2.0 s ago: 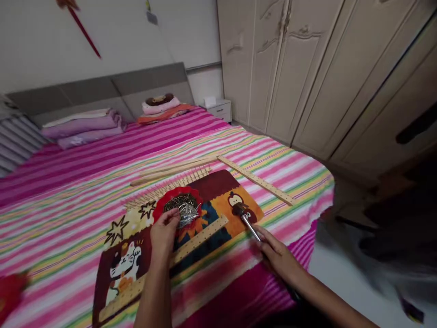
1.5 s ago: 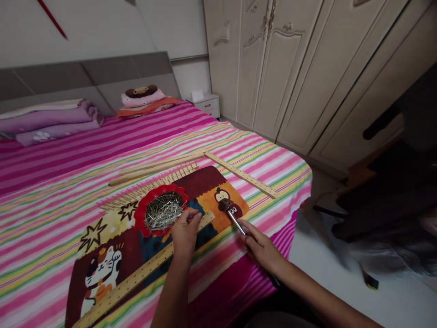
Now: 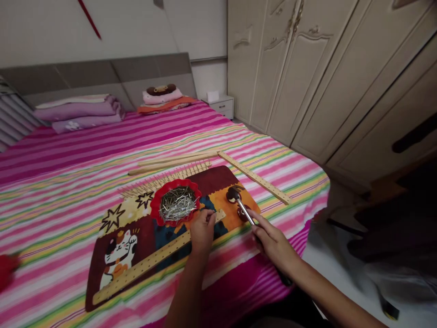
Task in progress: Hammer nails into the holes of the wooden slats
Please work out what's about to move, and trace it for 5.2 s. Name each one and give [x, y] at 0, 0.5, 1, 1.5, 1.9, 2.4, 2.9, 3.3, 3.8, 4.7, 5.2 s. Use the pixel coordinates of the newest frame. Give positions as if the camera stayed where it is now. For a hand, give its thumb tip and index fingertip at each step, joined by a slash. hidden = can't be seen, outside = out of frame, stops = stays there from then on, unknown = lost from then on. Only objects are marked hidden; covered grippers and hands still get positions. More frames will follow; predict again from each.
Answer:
claw hammer with black grip: [251, 221] [252, 222] [254, 222] [253, 223] [253, 223] [252, 225] [236, 234] [249, 222] stops
small steel nail: hidden hidden [183, 209] [208, 216] [208, 216] [209, 217] hidden hidden hidden hidden hidden
left hand: [215, 214]/[216, 214] [176, 213]/[179, 215] [186, 210]/[183, 211] [210, 214]/[207, 216] [210, 215]/[208, 216] [209, 217]/[210, 219] [209, 218]/[210, 219] [186, 218]/[187, 217] [186, 212]/[191, 211] [200, 224]/[202, 225] [208, 210]/[210, 212]
right hand: [252, 226]/[245, 211] [254, 226]/[248, 213] [254, 226]/[248, 212] [255, 226]/[247, 212] [255, 226]/[248, 212] [254, 229]/[246, 213] [241, 239]/[227, 223] [252, 225]/[245, 211] stops

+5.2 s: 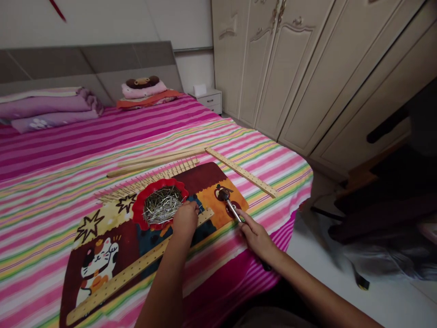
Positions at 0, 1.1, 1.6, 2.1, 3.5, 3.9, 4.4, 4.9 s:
small steel nail: hidden [183, 219] [191, 220] [192, 219] hidden hidden hidden hidden
left hand: [196, 210]/[198, 212] [187, 219]/[181, 218] [192, 219]/[190, 219] [191, 219]/[190, 218] [179, 223]/[181, 219] [161, 222]/[166, 222] [156, 218]/[158, 221] [140, 235]/[144, 235]

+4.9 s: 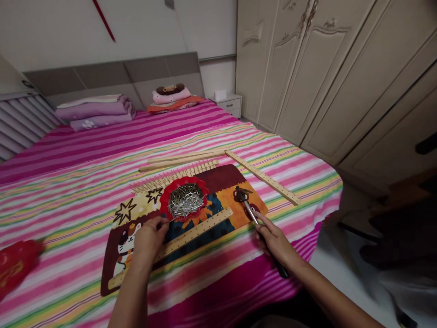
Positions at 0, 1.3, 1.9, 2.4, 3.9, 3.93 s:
small steel nail: hidden [188, 230] [205, 216] [207, 220] hidden hidden
left hand: [166, 223]/[169, 224] [187, 231]/[183, 228] [205, 216]/[204, 216] [206, 220]/[208, 221] [191, 208]/[192, 210] [191, 208]/[192, 211]

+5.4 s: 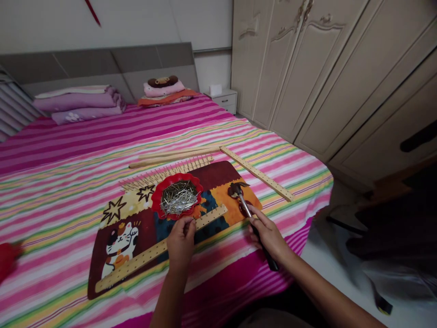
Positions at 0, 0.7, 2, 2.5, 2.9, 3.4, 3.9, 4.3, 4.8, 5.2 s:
claw hammer with black grip: [250, 217] [220, 234] [249, 212] [250, 215] [250, 214] [216, 237] [238, 218] [251, 212] stops
small steel nail: hidden hidden [177, 206] [186, 221] [188, 225] [189, 226] [190, 225] hidden hidden hidden
left hand: [194, 220]/[194, 220] [194, 222]/[196, 225] [178, 206]/[176, 205] [187, 223]/[185, 222] [188, 225]/[187, 224] [188, 226]/[190, 227] [190, 227]/[190, 226] [167, 210]/[169, 210] [164, 213]/[165, 211] [168, 213]/[163, 209]
right hand: [250, 216]/[247, 204] [225, 240]/[208, 226] [249, 214]/[244, 202] [250, 214]/[244, 202] [250, 216]/[244, 203] [221, 244]/[205, 229] [241, 221]/[233, 205] [251, 215]/[245, 202] stops

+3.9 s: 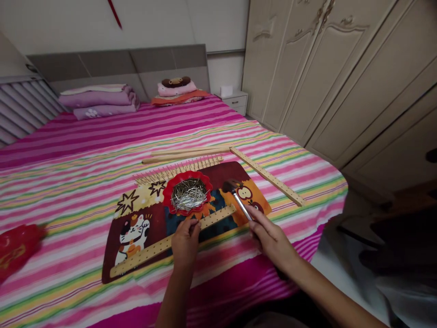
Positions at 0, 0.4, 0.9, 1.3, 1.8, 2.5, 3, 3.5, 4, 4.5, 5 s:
claw hammer with black grip: [249, 218] [260, 214] [260, 214] [260, 215] [260, 215] [260, 215] [227, 238] [223, 233] [256, 218] stops
small steel nail: hidden hidden [174, 205] [175, 206] [186, 223] [192, 222] [193, 224] [192, 224] hidden hidden hidden
left hand: [199, 223]/[199, 223] [177, 205]/[179, 205] [175, 208]/[175, 206] [180, 208]/[174, 203] [187, 223]/[182, 222] [192, 222]/[189, 222] [193, 225]/[192, 223] [192, 225]/[193, 226] [172, 214]/[172, 212] [174, 203]/[171, 204] [171, 204]/[171, 207]
right hand: [252, 221]/[243, 205] [260, 216]/[254, 204] [260, 216]/[254, 203] [260, 216]/[254, 203] [260, 217]/[255, 204] [260, 218]/[255, 204] [232, 246]/[217, 229] [227, 240]/[215, 221] [255, 218]/[253, 207] stops

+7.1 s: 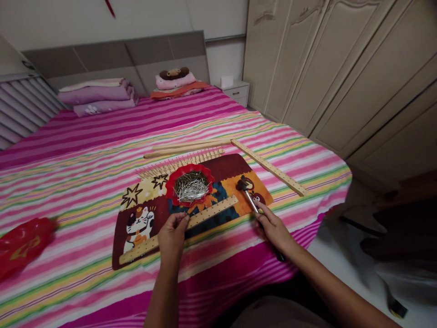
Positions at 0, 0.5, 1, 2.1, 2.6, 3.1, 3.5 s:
left hand: [188, 215]/[186, 216] [188, 217]/[186, 216] [189, 219]/[189, 220] [177, 217]/[178, 212] [176, 197]/[177, 200] [164, 216]/[163, 220] [170, 231]/[172, 234]

